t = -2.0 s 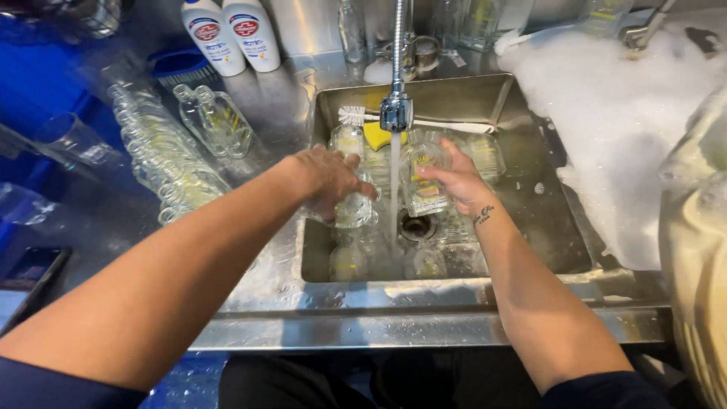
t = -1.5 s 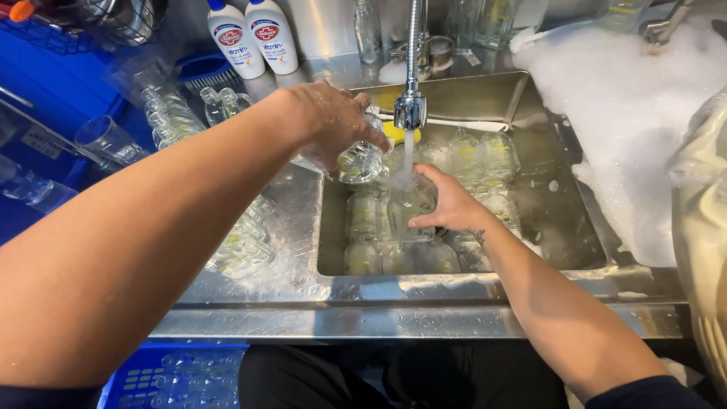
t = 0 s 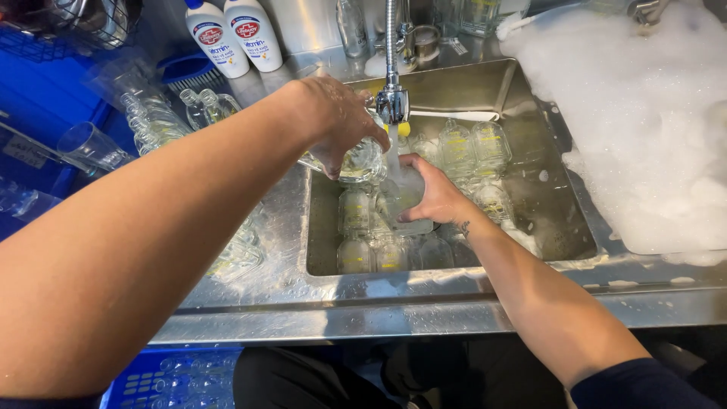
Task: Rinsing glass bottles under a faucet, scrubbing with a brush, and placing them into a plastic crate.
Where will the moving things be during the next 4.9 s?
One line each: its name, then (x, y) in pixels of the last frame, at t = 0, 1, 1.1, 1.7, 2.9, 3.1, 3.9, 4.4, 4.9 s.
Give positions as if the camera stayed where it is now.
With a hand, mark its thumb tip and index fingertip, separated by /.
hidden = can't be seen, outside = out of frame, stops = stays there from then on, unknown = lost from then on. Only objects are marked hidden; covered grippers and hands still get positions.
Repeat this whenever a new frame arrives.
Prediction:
bunch of clear glass bottles: (358, 157) (358, 158) (359, 159) (360, 161) (320, 226) (290, 261) (244, 279) (226, 276) (228, 277)
left hand: (333, 185)/(391, 146) (333, 180)/(395, 145) (333, 180)/(395, 147) (335, 176)/(395, 152) (338, 255)/(305, 185) (315, 284)/(245, 235) (277, 299)/(207, 255) (250, 299)/(182, 259) (245, 299)/(178, 261)
right hand: (396, 219)/(396, 163) (396, 222)/(401, 158) (394, 222)/(400, 157) (399, 218)/(397, 162) (400, 204)/(413, 155) (398, 204)/(410, 154) (402, 208)/(410, 158) (401, 207)/(410, 156) (403, 213)/(407, 162)

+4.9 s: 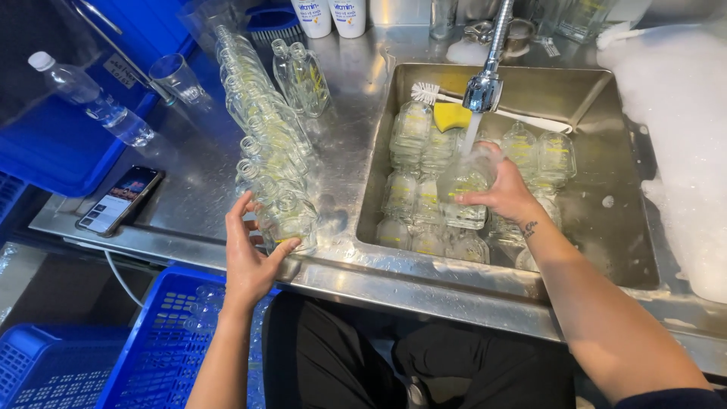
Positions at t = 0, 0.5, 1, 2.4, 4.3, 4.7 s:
bunch of clear glass bottles: (286, 219) (294, 218) (286, 214) (92, 384) (232, 365) hidden
left hand: (297, 243)/(246, 194) (302, 238)/(257, 194) (305, 241)/(276, 173) (91, 374)/(64, 400) (228, 369)/(224, 375) (270, 180)/(246, 128)
right hand: (458, 199)/(475, 150) (449, 211)/(458, 158) (454, 215)/(455, 163) unknown

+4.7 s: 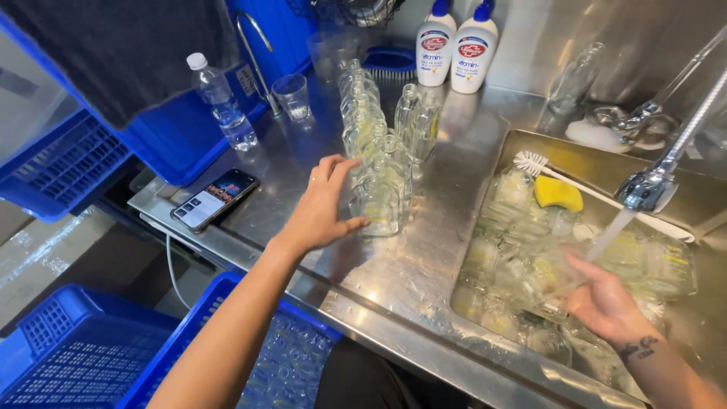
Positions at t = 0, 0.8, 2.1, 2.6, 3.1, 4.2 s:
flat glass bottle with yellow print: (557, 276) (572, 278) hidden (568, 293) (587, 290) (591, 277)
bunch of clear glass bottles: (378, 195) (395, 198) outside outside hidden hidden
bunch of clear glass bottles: (366, 136) (366, 136) (366, 136) (366, 136) (366, 136) (389, 156)
left hand: (369, 226)/(361, 168) (405, 228)/(404, 168) outside outside (291, 366)/(287, 341) (406, 164)/(384, 126)
right hand: (568, 256)/(547, 244) (587, 260)/(567, 238) unknown

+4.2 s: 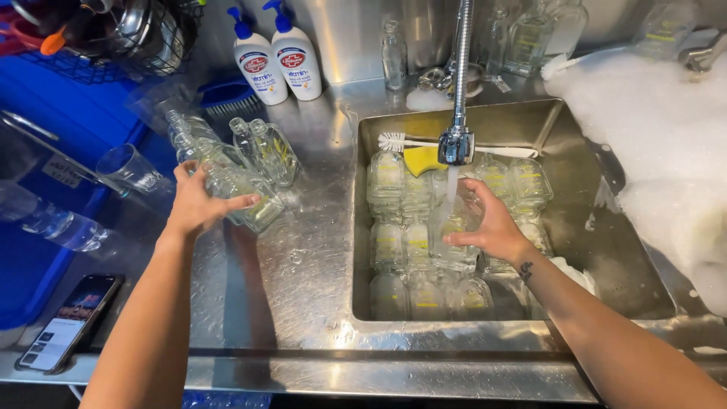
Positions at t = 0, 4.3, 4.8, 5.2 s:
flat glass bottle with yellow print: (456, 231) (436, 128) (497, 198) (457, 219)
right hand: (446, 242)/(460, 186) (440, 103)/(439, 78) (518, 186)/(496, 189) (492, 195)/(475, 195)

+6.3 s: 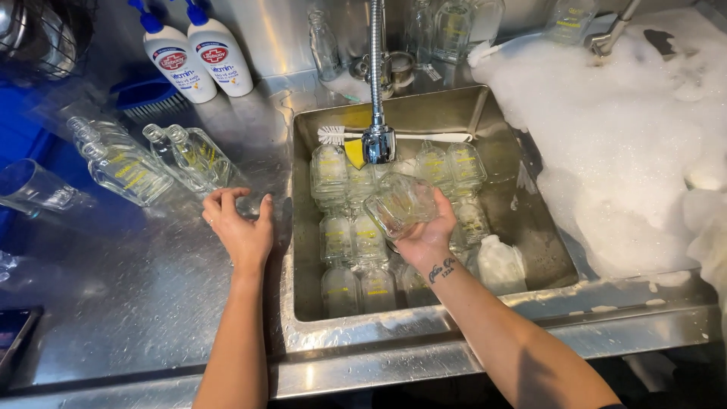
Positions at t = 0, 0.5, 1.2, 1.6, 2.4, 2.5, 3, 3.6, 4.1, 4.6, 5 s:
flat glass bottle with yellow print: (401, 206) (403, 203) (404, 211) (406, 205) (333, 204) (335, 206) (337, 216) (331, 218) (350, 229) (362, 202) (358, 205)
flat glass bottle with yellow print: hidden hidden hidden hidden hidden hidden (414, 229) (345, 97) (381, 209) (399, 196) (381, 214)
chrome faucet handle: (362, 74) (362, 74) (362, 74) (362, 74) (362, 74) (362, 74) (362, 74) (352, 74) (325, 89) stops
left hand: (269, 201)/(248, 197) (271, 203)/(252, 199) (275, 203)/(254, 199) (277, 201)/(255, 197) (363, 215)/(335, 196) (356, 205)/(331, 189) (340, 197)/(325, 194) (323, 186)/(325, 201) (341, 194)/(349, 208) (372, 176)/(362, 189) (368, 186)/(344, 180)
right hand: (435, 191)/(417, 187) (438, 191)/(411, 193) (428, 203)/(420, 203) (423, 200)/(416, 204) (411, 213)/(435, 189) (424, 235)/(440, 198) (412, 250)/(407, 218) (363, 133)/(353, 61) (381, 240)/(374, 200) (396, 183)/(395, 179) (402, 179)/(388, 154)

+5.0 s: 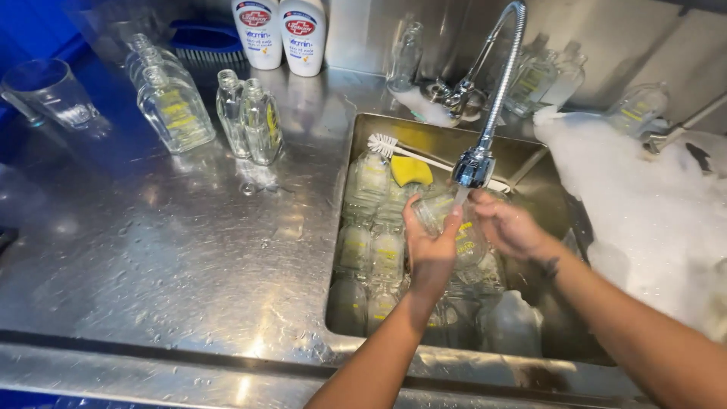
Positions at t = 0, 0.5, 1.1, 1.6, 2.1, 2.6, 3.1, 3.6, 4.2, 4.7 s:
flat glass bottle with yellow print: (438, 220) (453, 234) (427, 204) (421, 199) (395, 176) (245, 176) (272, 198) (277, 194) (245, 202) (246, 206)
pair of flat glass bottles: (250, 120) (250, 120) (250, 120) (250, 120) (250, 120) (250, 120) (250, 120) (233, 135) (209, 143) (222, 160)
flat glass bottle with yellow print: (467, 236) (468, 242) (441, 213) (433, 211) (405, 174) (244, 163) (262, 174) (262, 175) (225, 178) (231, 184)
left hand: (458, 204)/(418, 190) (473, 222)/(450, 202) (448, 201)/(402, 162) (442, 203)/(387, 155) (406, 210)/(374, 127) (304, 221)/(279, 190) (262, 84)/(194, 54) (259, 145)/(213, 100) (201, 124)/(146, 76) (219, 118)/(171, 73)
right hand: (470, 208)/(456, 179) (429, 122)/(423, 89) (478, 192)/(476, 182) (456, 246)/(453, 238) (448, 259)/(443, 243) (433, 275)/(423, 263) (306, 224)/(326, 140) (282, 213)/(271, 152) (249, 234)/(214, 156) (256, 236)/(222, 166)

